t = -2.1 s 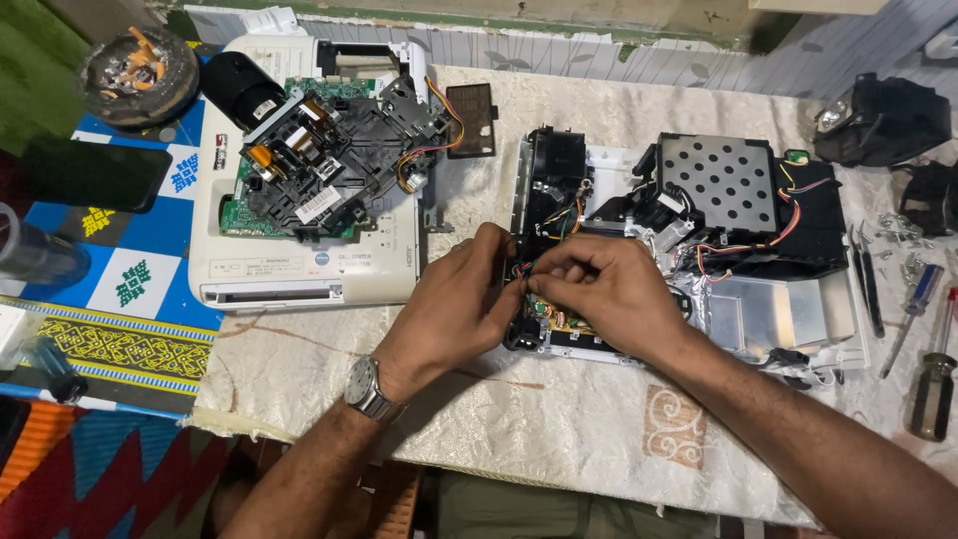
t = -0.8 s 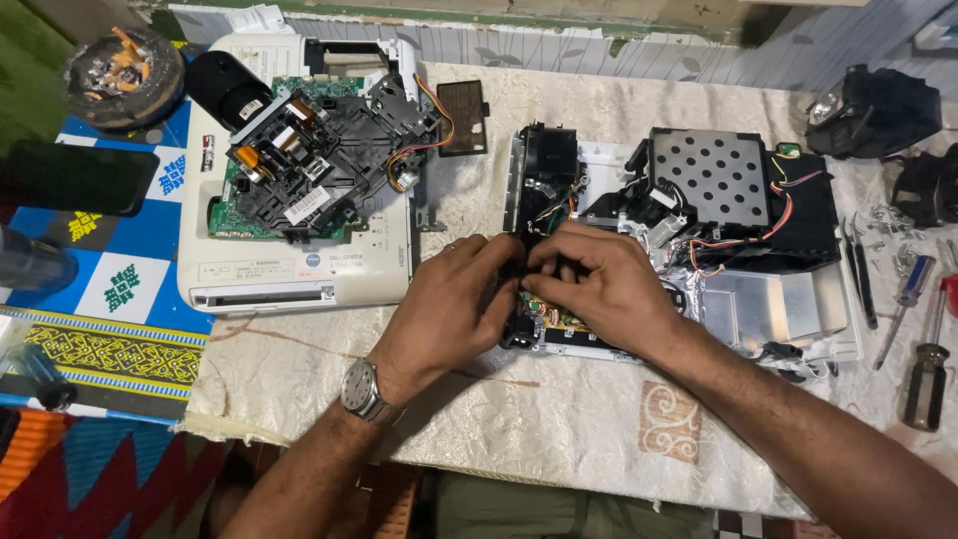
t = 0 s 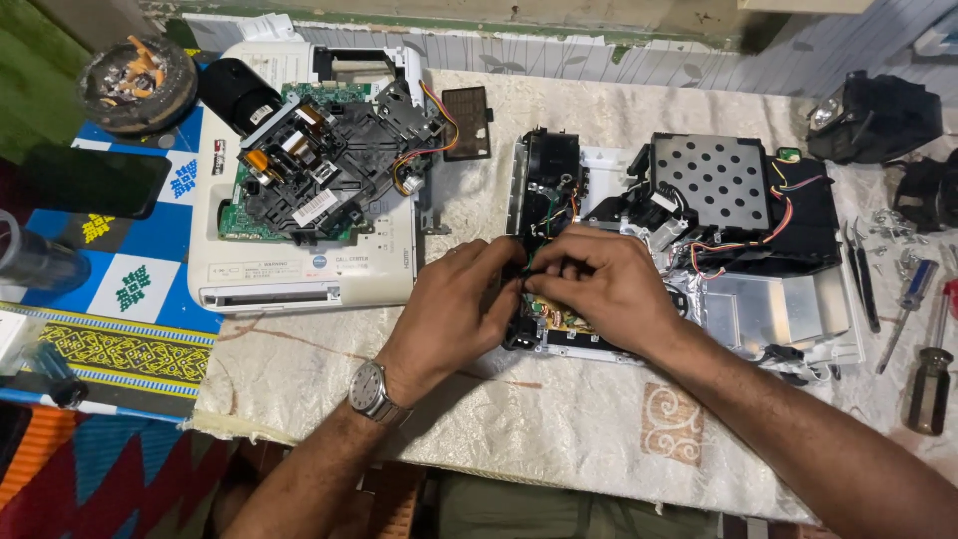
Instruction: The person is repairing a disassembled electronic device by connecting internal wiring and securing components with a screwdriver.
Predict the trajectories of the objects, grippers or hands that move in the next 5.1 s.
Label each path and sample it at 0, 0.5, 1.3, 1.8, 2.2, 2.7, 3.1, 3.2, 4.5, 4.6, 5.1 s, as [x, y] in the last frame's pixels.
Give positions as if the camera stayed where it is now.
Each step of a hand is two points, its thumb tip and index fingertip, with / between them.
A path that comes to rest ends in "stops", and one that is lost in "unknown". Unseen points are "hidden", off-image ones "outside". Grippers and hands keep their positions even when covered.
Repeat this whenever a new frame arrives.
green-yellow ground wire with ring terminal: [548, 220] [548, 220] [548, 220] [548, 220] [548, 220] [534, 282] [548, 274] [550, 269] [509, 236] [507, 237] [499, 239]
left hand: [517, 287]/[520, 261] [519, 287]/[524, 261] [519, 283]/[527, 258] [521, 283]/[527, 256] [517, 286]/[519, 245] [509, 277]/[520, 269] [517, 297]/[527, 284] [519, 293]/[524, 285] [509, 266]/[513, 254] [511, 266]/[515, 255] [525, 267]/[515, 256]
right hand: [534, 282]/[529, 268] [540, 261]/[534, 255] [534, 257]/[527, 256] [538, 262]/[531, 259] [551, 246]/[541, 243] [550, 290]/[546, 275] [589, 252]/[576, 241] [592, 238]/[582, 227] [537, 283]/[530, 269] stops

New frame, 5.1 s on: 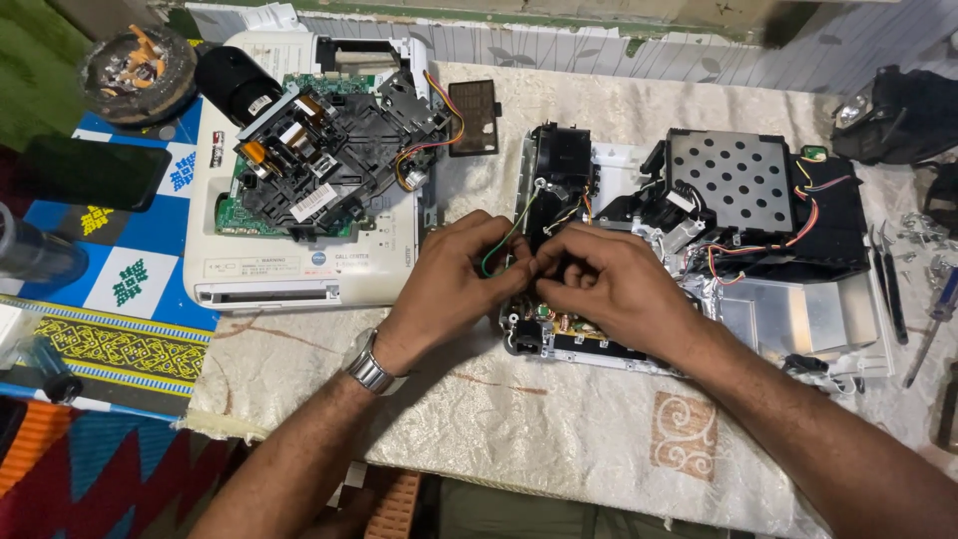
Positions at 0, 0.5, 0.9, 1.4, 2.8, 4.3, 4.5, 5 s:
black tweezers: [891, 284] [891, 284] [891, 284] [891, 284] [891, 284] [623, 271] [606, 268] [590, 280]
left hand: [531, 267]/[521, 255] [528, 265]/[522, 256] [525, 264]/[524, 255] [520, 261]/[523, 255] [536, 277]/[539, 267] [500, 263]/[533, 257] [499, 263]/[533, 255] [505, 272]/[532, 261]
right hand: [541, 289]/[540, 269] [542, 287]/[541, 271] [540, 285]/[538, 272] [547, 286]/[541, 273] [931, 299]/[930, 299] [601, 284]/[577, 262] [585, 279]/[569, 260] [568, 293]/[561, 266]

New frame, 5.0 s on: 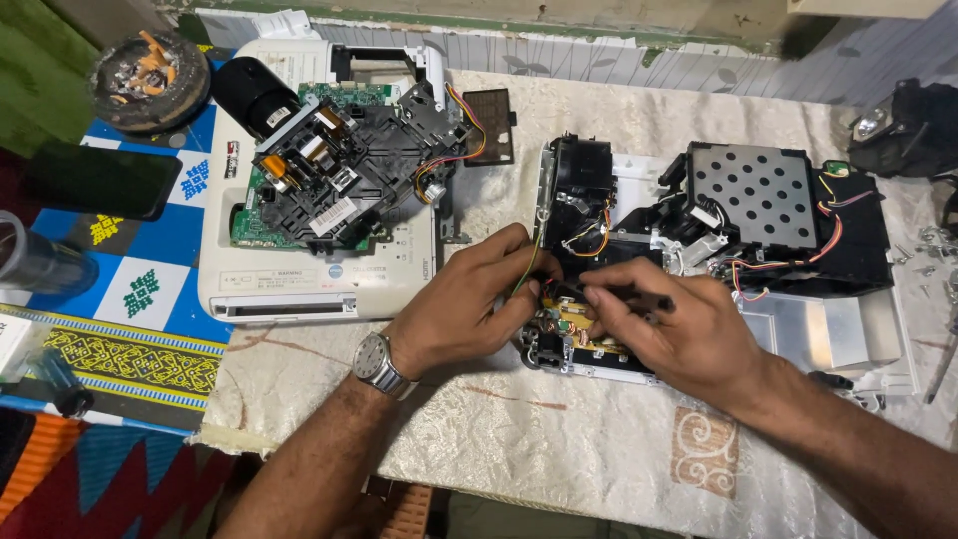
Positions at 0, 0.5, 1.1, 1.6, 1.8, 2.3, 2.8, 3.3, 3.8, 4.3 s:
black tweezers: [617, 296] [612, 309] [616, 315] [647, 288] [639, 286] [634, 285] [627, 292] [625, 297] [620, 291] [740, 244]
green-yellow ground wire with ring terminal: [531, 262] [531, 297] [526, 268] [527, 267] [523, 266] [524, 265] [527, 268] [527, 272] [530, 271] [533, 283]
left hand: [529, 287]/[555, 275] [536, 318]/[556, 279] [539, 308]/[557, 281] [544, 305]/[559, 276] [543, 304]/[553, 275] [542, 304]/[552, 274] [540, 309]/[557, 274] [543, 308]/[551, 277] [542, 309]/[551, 282] [543, 318]/[558, 277]
right hand: [593, 309]/[585, 281] [588, 308]/[572, 298] [601, 319]/[590, 298] [624, 296]/[609, 274] [618, 292]/[598, 276] [613, 288]/[592, 277] [605, 294]/[582, 280] [602, 303]/[584, 283] [599, 296]/[579, 284] [722, 246]/[699, 237]

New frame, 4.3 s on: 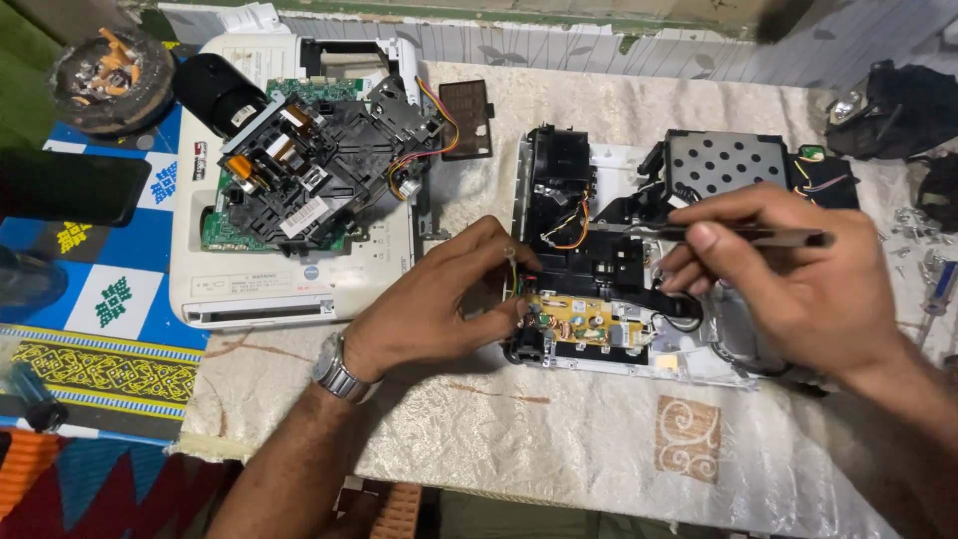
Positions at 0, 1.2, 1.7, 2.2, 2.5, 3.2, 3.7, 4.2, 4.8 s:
yellow-handled screwdriver: hidden hidden hidden hidden hidden hidden hidden [862, 201] [926, 239]
black tweezers: [716, 234] [895, 207] [891, 203] [874, 205] [873, 205] [881, 230] [918, 272] [873, 278] [873, 278]
green-yellow ground wire with ring terminal: [512, 279] [595, 296] [602, 290] hidden hidden hidden hidden [570, 321] [580, 323]
left hand: [523, 314]/[538, 272] [583, 319]/[574, 298] [593, 318]/[602, 298] [585, 266]/[564, 278] [583, 279]/[561, 284] [559, 293]/[558, 313] [566, 324]/[544, 311] [575, 321]/[557, 310] [592, 357]/[572, 318]
right hand: [699, 236]/[676, 227] [887, 219]/[869, 212] [889, 223]/[905, 182] [878, 224]/[893, 186] [875, 224]/[890, 187] [873, 246]/[889, 205] [903, 277]/[918, 234] [924, 246]/[920, 239] [934, 271]/[920, 272]

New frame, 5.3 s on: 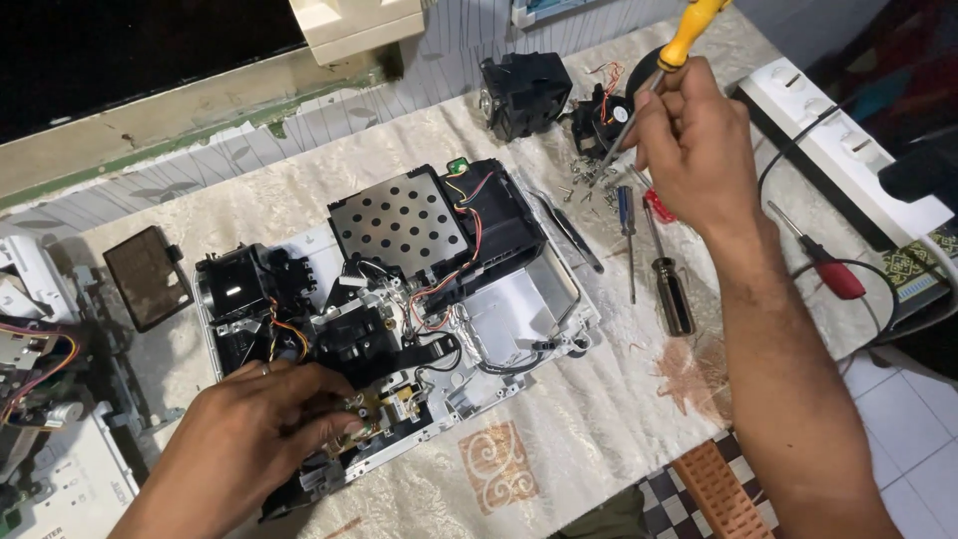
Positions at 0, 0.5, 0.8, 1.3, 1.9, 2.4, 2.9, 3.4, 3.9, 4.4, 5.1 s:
yellow-handled screwdriver: [665, 67] [661, 76] [661, 81] [674, 80] [634, 97] [687, 78] [555, 155] [434, 171] [433, 168] [427, 211] [407, 217]
small metal screw: hidden hidden hidden hidden [575, 165] [536, 164] [414, 300] [311, 332] [281, 321] [260, 322] [278, 331]
left hand: [360, 433]/[348, 404] [352, 417]/[350, 405] [349, 414]/[352, 403] [350, 414]/[349, 404] [348, 416]/[348, 406] [365, 425]/[358, 403] [340, 388]/[344, 344] [310, 349]/[322, 320] [275, 333]/[295, 307] [265, 327]/[283, 308] [286, 333]/[312, 312]
right hand: [644, 96]/[649, 109] [636, 111]/[647, 106] [638, 109]/[643, 99] [657, 108]/[653, 101] [616, 118]/[617, 112] [640, 98]/[637, 101] [516, 191]/[512, 192] [396, 216]/[395, 216] [392, 208]/[389, 210] [381, 247]/[380, 233] [360, 267]/[363, 247]

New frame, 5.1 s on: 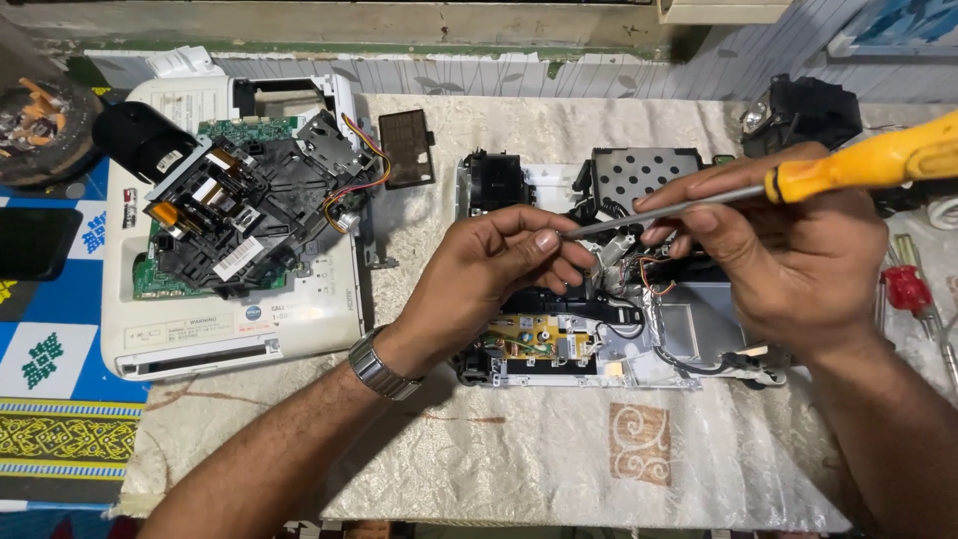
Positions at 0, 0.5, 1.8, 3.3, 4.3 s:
yellow-handled screwdriver: [774, 186] [820, 188] [646, 235] [593, 265] [579, 247]
small metal screw: [561, 237] [562, 211] [549, 311] hidden hidden
left hand: [554, 242]/[579, 235] [544, 223]/[562, 158] [506, 324]/[505, 341] [501, 330]/[505, 325] [499, 343]/[506, 325]
right hand: [692, 212]/[698, 196] [720, 184]/[738, 183] [602, 278]/[598, 264] [558, 319]/[558, 289] [543, 297]/[557, 302]

